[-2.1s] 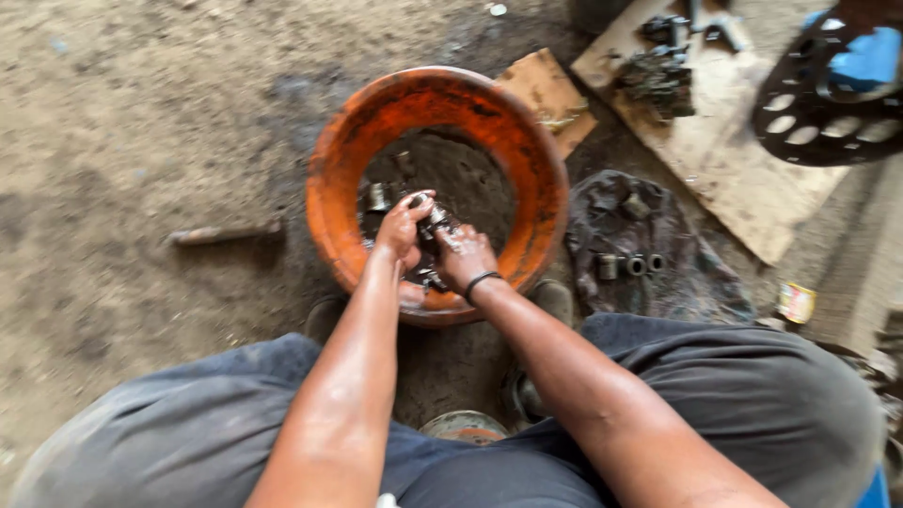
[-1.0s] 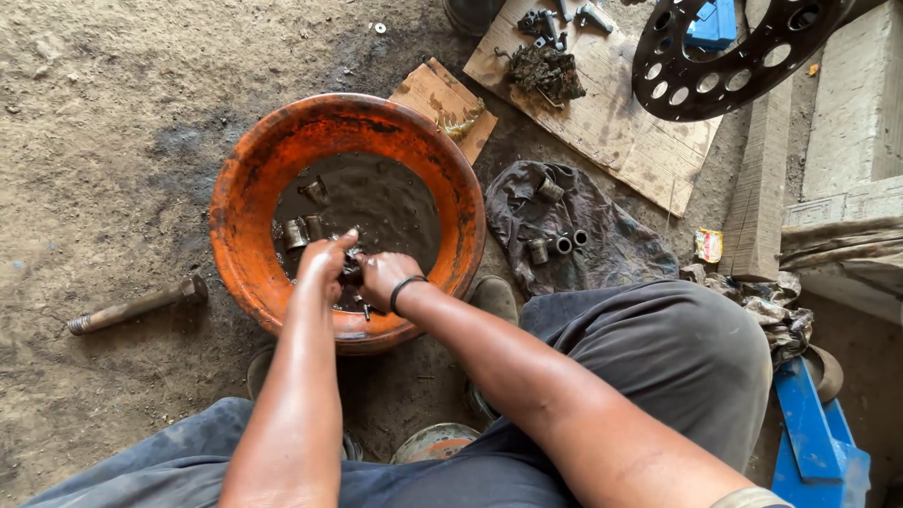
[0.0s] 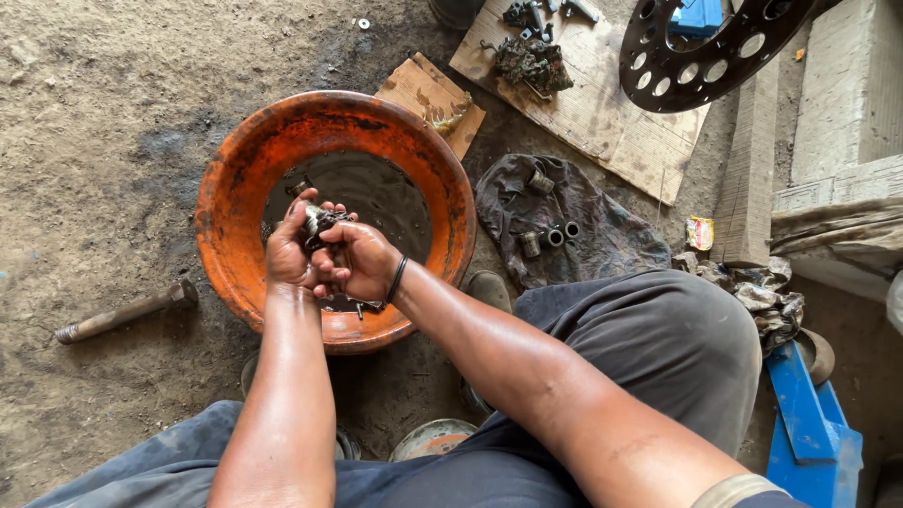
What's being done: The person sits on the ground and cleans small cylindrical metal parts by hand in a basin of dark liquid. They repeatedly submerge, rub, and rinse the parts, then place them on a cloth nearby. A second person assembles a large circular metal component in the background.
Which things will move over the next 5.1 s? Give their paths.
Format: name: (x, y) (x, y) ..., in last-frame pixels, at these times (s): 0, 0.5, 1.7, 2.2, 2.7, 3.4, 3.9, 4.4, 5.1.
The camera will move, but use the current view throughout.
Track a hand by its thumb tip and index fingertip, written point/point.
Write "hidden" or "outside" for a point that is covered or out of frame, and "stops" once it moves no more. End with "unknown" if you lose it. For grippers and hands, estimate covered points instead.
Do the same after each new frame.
cylindrical metal sleeve: (312, 224) (340, 259) (298, 244) (316, 241) (315, 250) (360, 242) (354, 230) (343, 247) (336, 239)
small dark oily rag: (332, 226) (346, 276) (393, 223) (387, 248) (375, 234) (363, 273) (369, 284) (349, 279) (355, 285)
left hand: (299, 204)/(315, 198) (338, 227)/(332, 235) (277, 231)/(290, 230) (292, 223)/(314, 237) (299, 235)/(314, 246) (350, 219)/(348, 223) (342, 210)/(347, 204) (338, 223)/(338, 242) (327, 218)/(325, 224)
right hand: (325, 238)/(323, 250) (351, 279)/(360, 275) (379, 238)/(388, 248) (397, 255)/(400, 246) (377, 239)/(382, 229) (372, 275)/(363, 254) (366, 247)/(358, 234) (360, 273)/(353, 263) (342, 266)/(331, 256)

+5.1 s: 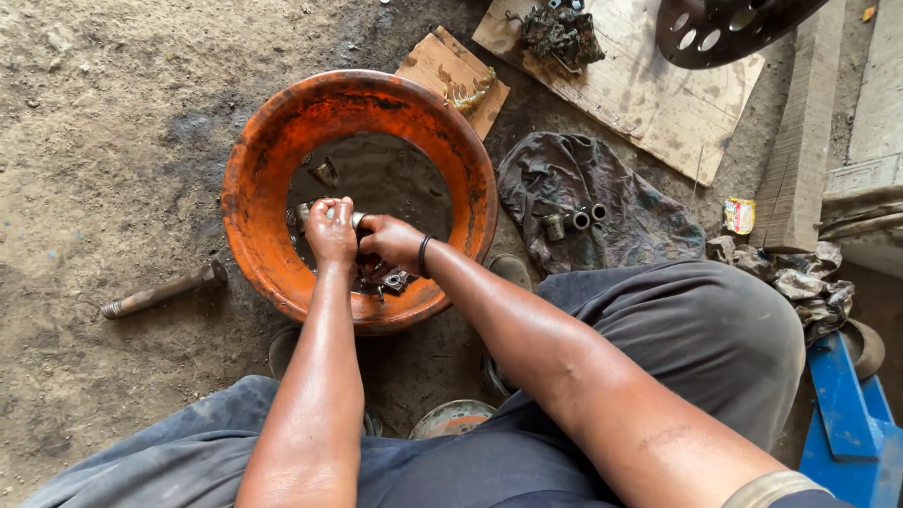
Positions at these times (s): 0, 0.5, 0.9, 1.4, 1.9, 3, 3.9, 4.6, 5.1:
cylindrical metal sleeve: (356, 222) (371, 220) (370, 220) (338, 215) (346, 217) (357, 223) (346, 218) (392, 219) (385, 228)
small dark oily rag: (374, 268) (378, 268) (386, 261) (409, 203) (411, 227) (422, 225) hidden (384, 194) (389, 192)
left hand: (347, 200)/(346, 206) (373, 196)/(358, 215) (366, 197)/(365, 204) (316, 197)/(329, 194) (320, 198)/(338, 214) (373, 226)/(345, 218) (346, 215)/(367, 212) (368, 193)/(382, 204) (368, 196)/(388, 197)
right hand: (361, 249)/(351, 239) (381, 241)/(382, 234) (383, 231)/(377, 234) (420, 205)/(406, 200) (428, 239)/(421, 225) (436, 227)/(431, 208) (335, 218)/(345, 201) (376, 181)/(377, 189) (378, 172)/(391, 184)

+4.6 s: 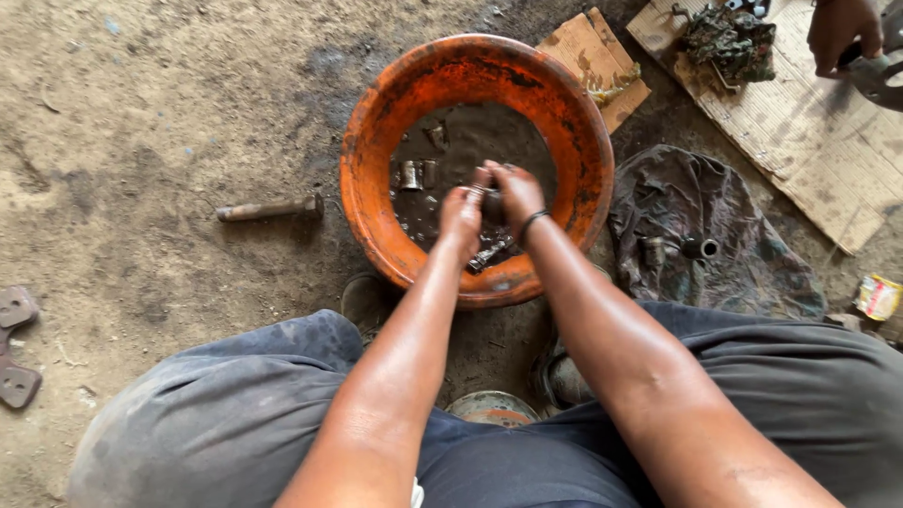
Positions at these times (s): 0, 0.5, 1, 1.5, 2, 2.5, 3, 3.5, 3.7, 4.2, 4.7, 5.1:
cylindrical metal sleeve: (490, 206) (481, 213) (462, 209) (462, 220) (462, 218) (462, 216) (472, 175) (533, 181) (514, 167) (606, 203) (684, 233) (684, 233)
small dark oily rag: (488, 179) (496, 178) (492, 160) (441, 167) (447, 192) (496, 216) (479, 225) (513, 210) (516, 214) (516, 214) (516, 214) (526, 207)
left hand: (476, 175)/(483, 188) (475, 177)/(493, 184) (454, 185)/(465, 189) (471, 202)/(471, 192) (475, 194)/(484, 191) (464, 199)/(452, 212) (468, 156)/(466, 151) (463, 168)/(450, 167) (451, 184)/(453, 173) (440, 193)/(431, 183) (429, 205)/(424, 160) (433, 212)/(416, 186)
right hand: (488, 165)/(485, 173) (494, 157)/(500, 172) (485, 149)/(485, 139) (435, 148)/(434, 148) (448, 142)/(455, 161) (492, 211)/(502, 197) (463, 189)/(468, 160) (503, 189)/(518, 174) (492, 182)/(511, 165) (670, 163)/(689, 173) (614, 154)/(624, 156) (527, 221)/(524, 209)

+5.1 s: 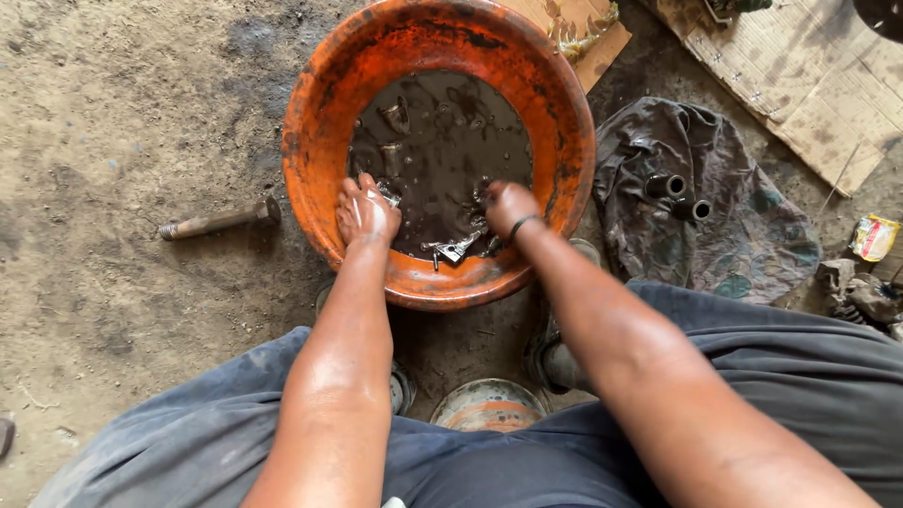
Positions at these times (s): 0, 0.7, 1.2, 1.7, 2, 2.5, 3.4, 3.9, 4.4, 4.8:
cylindrical metal sleeve: hidden (390, 204) (422, 193) (457, 199) (432, 197) (432, 190) (432, 179) (438, 183) (452, 190) (465, 203)
small dark oily rag: (487, 195) (499, 189) (444, 203) (478, 221) (475, 200) (479, 223) (469, 208) (468, 206) (462, 212) (462, 218)
left hand: (391, 209)/(368, 183) (391, 201)/(383, 185) (413, 167)/(419, 166) (451, 180)/(464, 176) (414, 171)/(431, 174) (429, 192)/(446, 186) (421, 178)/(435, 181) (429, 175)/(441, 182) (433, 181)/(441, 184) (441, 185)/(448, 189)
right hand: (496, 204)/(492, 190) (496, 213)/(489, 195) (437, 184)/(444, 176) (486, 161)/(492, 165) (476, 140)/(468, 146) (457, 177)/(469, 185) (445, 167)/(455, 183) (452, 164)/(460, 178) (463, 159)/(470, 178) (473, 162)/(477, 177)

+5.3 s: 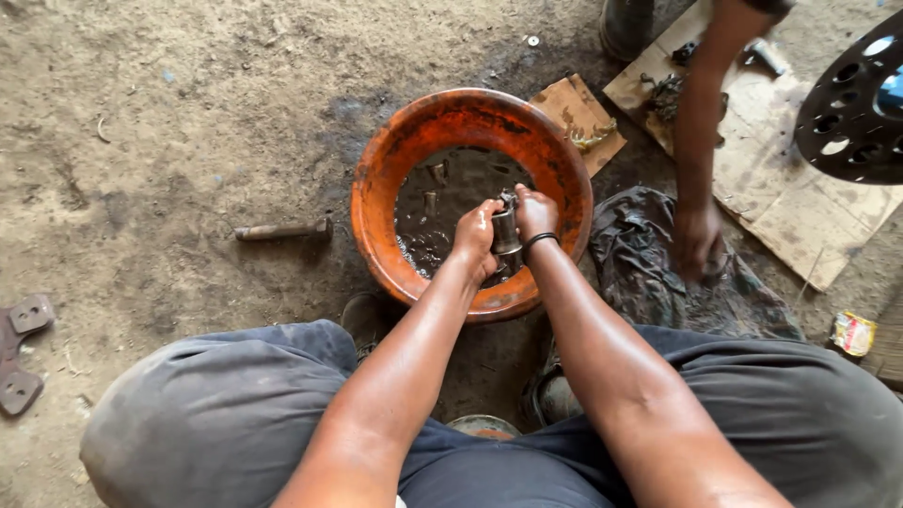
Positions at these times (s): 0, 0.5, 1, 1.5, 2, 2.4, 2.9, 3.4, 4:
cylindrical metal sleeve: (505, 231) (479, 218) (469, 218) (443, 219) (457, 206) (470, 203) (472, 191) (467, 194) (452, 206)
small dark oily rag: (509, 202) (501, 188) (475, 195) (455, 227) (468, 211) (496, 207) (521, 232) (520, 226) (495, 245)
left hand: (492, 199)/(501, 207) (470, 183)/(481, 197) (454, 187)/(464, 195) (428, 196)/(435, 209) (440, 171)/(444, 186) (446, 166)/(469, 183) (454, 172)/(468, 180) (455, 168)/(467, 191) (440, 175)/(448, 202)
right hand: (517, 179)/(515, 195) (483, 182)/(502, 182) (480, 185)/(480, 204) (450, 216)/(463, 231) (472, 191)/(479, 208) (505, 187)/(510, 205) (532, 237)/(526, 211) (517, 252)/(511, 231) (507, 224)/(508, 224)

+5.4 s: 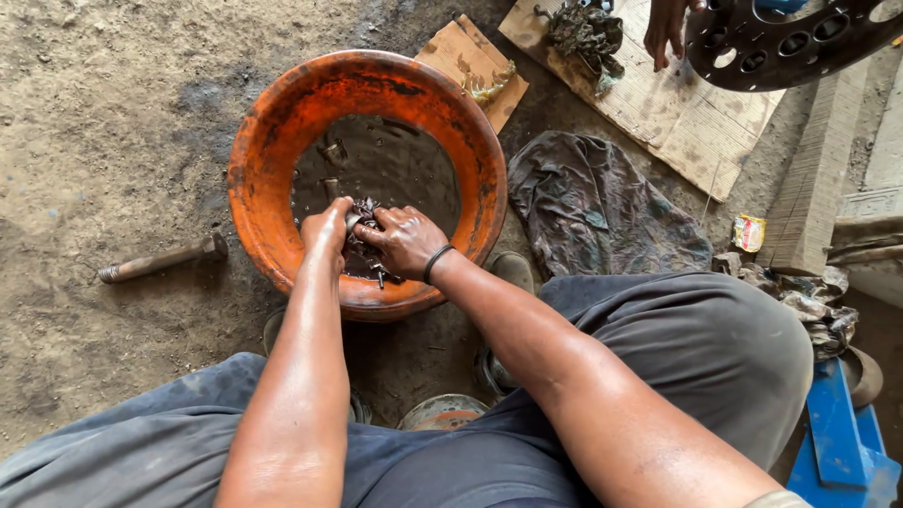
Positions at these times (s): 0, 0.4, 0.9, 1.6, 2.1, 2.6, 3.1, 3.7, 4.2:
cylindrical metal sleeve: (353, 223) (361, 227) (368, 216) (320, 206) (348, 218) (373, 221) (366, 228) (356, 222) (371, 220)
small dark oily rag: (367, 214) (374, 217) (386, 209) (365, 201) (423, 209) (424, 213) (421, 228) (369, 221) (385, 246)
left hand: (349, 201)/(354, 216) (359, 205)/(349, 220) (363, 189)/(357, 205) (289, 181)/(312, 194) (324, 195)/(341, 213) (359, 210)/(369, 222) (345, 206)/(367, 217) (347, 203)/(353, 213) (388, 210)/(374, 215)
right hand: (380, 252)/(356, 230) (385, 247)/(361, 226) (376, 246)/(371, 225) (386, 207)/(369, 207) (433, 236)/(422, 212) (431, 235)/(423, 212) (429, 227)/(428, 218) (378, 257)/(371, 226) (379, 263)/(389, 239)

